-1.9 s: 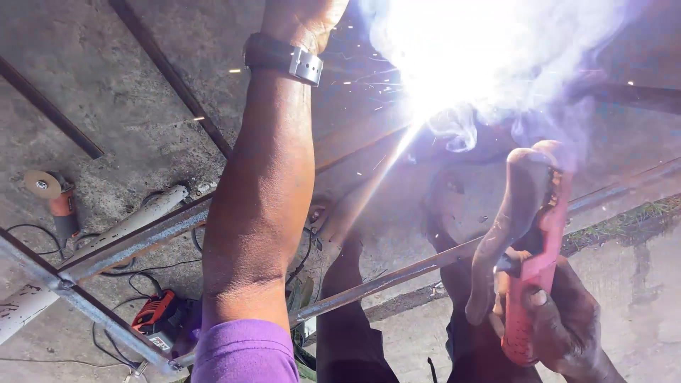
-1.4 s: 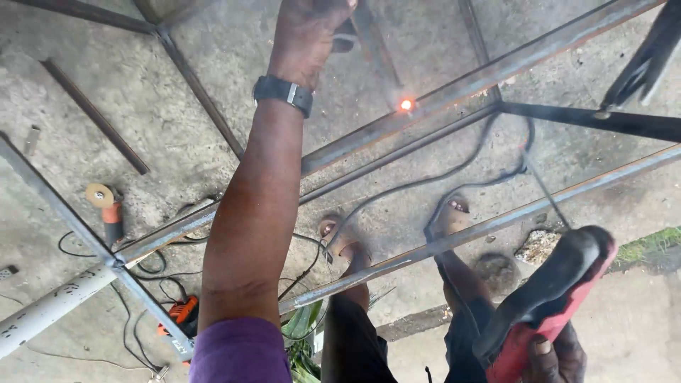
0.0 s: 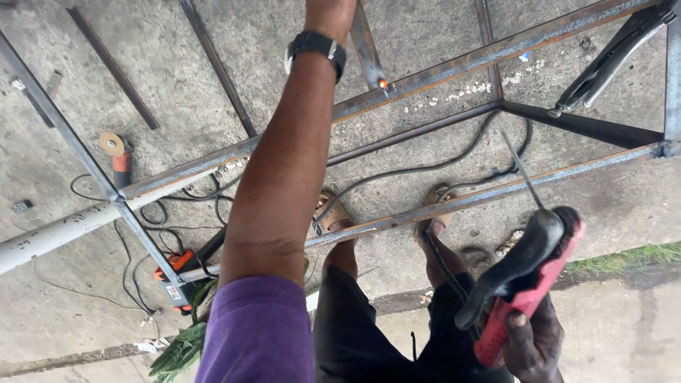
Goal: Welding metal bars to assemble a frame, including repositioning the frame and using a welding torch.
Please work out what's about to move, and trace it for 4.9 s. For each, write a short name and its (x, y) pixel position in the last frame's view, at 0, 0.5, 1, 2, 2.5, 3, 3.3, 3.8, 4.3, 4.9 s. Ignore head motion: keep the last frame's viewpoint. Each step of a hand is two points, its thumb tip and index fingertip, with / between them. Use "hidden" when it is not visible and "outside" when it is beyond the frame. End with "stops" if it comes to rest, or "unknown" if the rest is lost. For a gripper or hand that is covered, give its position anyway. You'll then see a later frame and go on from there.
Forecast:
red welding electrode holder: (527, 285) (457, 255) (411, 221) (402, 210) (404, 209) (411, 214) (411, 215) (400, 211) stops
left hand: (311, 20)/outside (187, 101)/(192, 107) (179, 98)/(189, 108) (175, 98)/(186, 107) (175, 97)/(188, 107) (177, 99)/(186, 109) stops
right hand: (516, 315)/(520, 271) (450, 285)/(452, 260) (402, 247)/(410, 228) (394, 232)/(400, 220) (396, 231)/(402, 223) (400, 240)/(408, 218) (400, 239)/(405, 221) (390, 234)/(396, 208) (396, 231)/(401, 222) (389, 228)/(396, 212)

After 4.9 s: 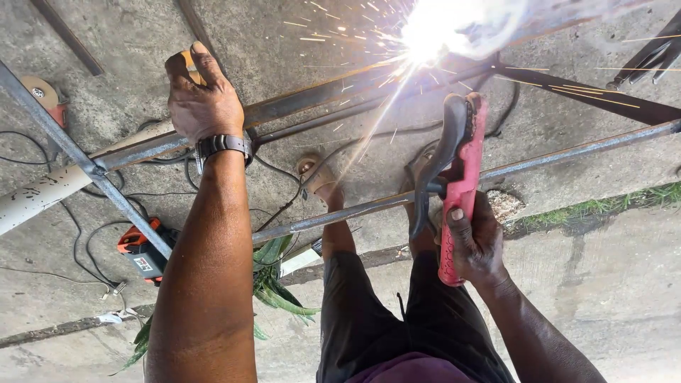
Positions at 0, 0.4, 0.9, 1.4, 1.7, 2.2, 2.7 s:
red welding electrode holder: (461, 186) (464, 189) (477, 197) (470, 191) (467, 187) stops
right hand: (455, 208)/(451, 189) (464, 216)/(460, 189) (470, 228)/(471, 192) (463, 217)/(457, 190) (462, 212)/(462, 178) (458, 207)/(454, 183) (461, 207)/(454, 196)

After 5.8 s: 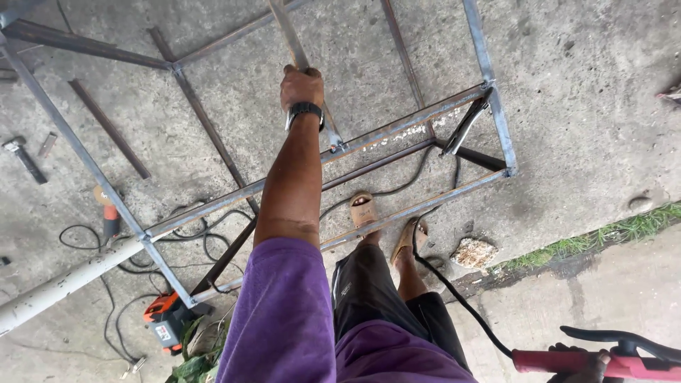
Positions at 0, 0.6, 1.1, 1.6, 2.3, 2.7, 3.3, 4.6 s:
red welding electrode holder: hidden hidden (635, 320) (641, 243) (588, 207) (626, 223) (680, 282) outside
metal locking pliers: (467, 123) (467, 123) (467, 123) (467, 123) (467, 123) (467, 123) (467, 127) (463, 110)
left hand: (308, 71)/(295, 75) (318, 68)/(316, 67) (319, 64)/(282, 59) (310, 303)/(299, 302) (400, 342)/(392, 339) (395, 328)/(385, 323) (465, 142)/(443, 132) (450, 131)/(441, 114)

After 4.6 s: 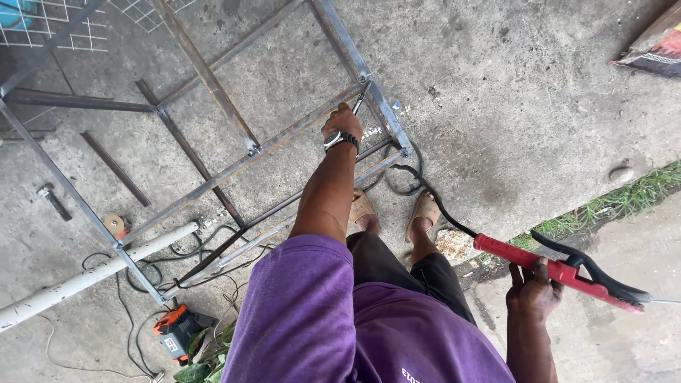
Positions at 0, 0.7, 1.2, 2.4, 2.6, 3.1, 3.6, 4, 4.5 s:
red welding electrode holder: (561, 272) (551, 270) (563, 233) (583, 137) (500, 137) (462, 131) (460, 88) (437, 102) (437, 102)
metal locking pliers: (356, 105) (347, 130) (308, 195) (288, 315) (306, 329) (376, 287) (393, 267) (405, 234) (381, 247)
left hand: (352, 125)/(343, 112) (337, 139)/(337, 138) (324, 216)/(318, 221) (295, 318)/(303, 325) (312, 330)/(321, 341) (383, 301)/(386, 308) (399, 282)/(398, 290) (406, 251)/(404, 259) (360, 277)/(364, 274)
right hand: (542, 257)/(556, 261) (543, 257)/(556, 262) (547, 224)/(563, 228) (545, 171)/(537, 156) (487, 166)/(490, 160) (466, 138)/(468, 126) (462, 109)/(460, 91) (458, 186)/(464, 179) (407, 230)/(400, 228)

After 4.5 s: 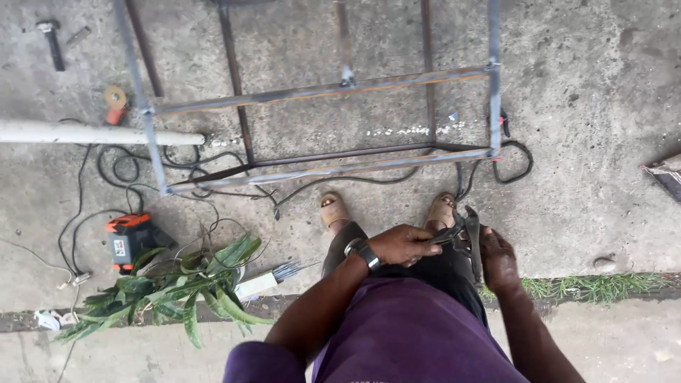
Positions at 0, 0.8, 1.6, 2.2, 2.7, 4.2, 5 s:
metal locking pliers: (462, 231) (439, 222) (514, 197) (493, 167) (493, 166) (444, 270) (468, 257)
left hand: (438, 250)/(437, 250) (396, 294)/(404, 257) (257, 274)/(255, 270) (292, 297)/(289, 298) (291, 293)/(288, 292) (253, 242)/(256, 243) (271, 280)/(270, 280)
right hand: (489, 226)/(473, 223) (430, 227)/(413, 216) (491, 216)/(501, 218) (494, 187)/(505, 178) (490, 186)/(499, 178) (426, 283)/(441, 277) (466, 263)/(470, 265)

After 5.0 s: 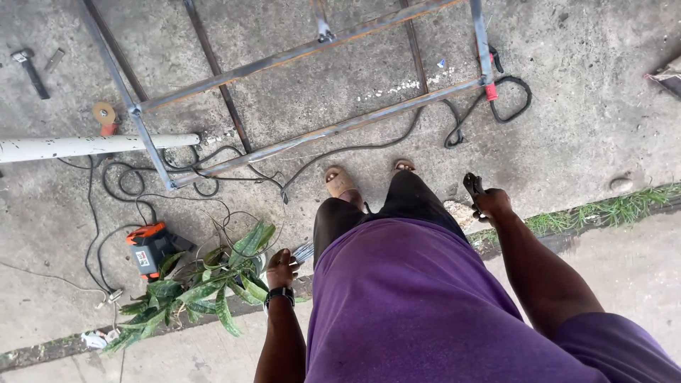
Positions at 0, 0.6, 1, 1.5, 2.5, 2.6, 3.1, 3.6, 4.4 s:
metal locking pliers: (476, 193) (532, 186) (510, 193) (443, 217) (390, 207) (380, 191) (347, 104) stops
left hand: (288, 248)/(288, 249) (349, 269)/(344, 271) (346, 279)/(343, 280) (279, 316)/(280, 316) (264, 339)/(264, 338) (264, 341)/(264, 341) (279, 324)/(279, 322) (274, 302)/(277, 301) (191, 301)/(195, 301)
right hand: (474, 195)/(478, 197) (533, 183)/(530, 191) (508, 190)/(510, 196) (442, 214)/(447, 221) (393, 203)/(393, 208) (386, 191)/(384, 194) (395, 253)/(402, 249) (396, 218)/(402, 215) (313, 228)/(326, 222)

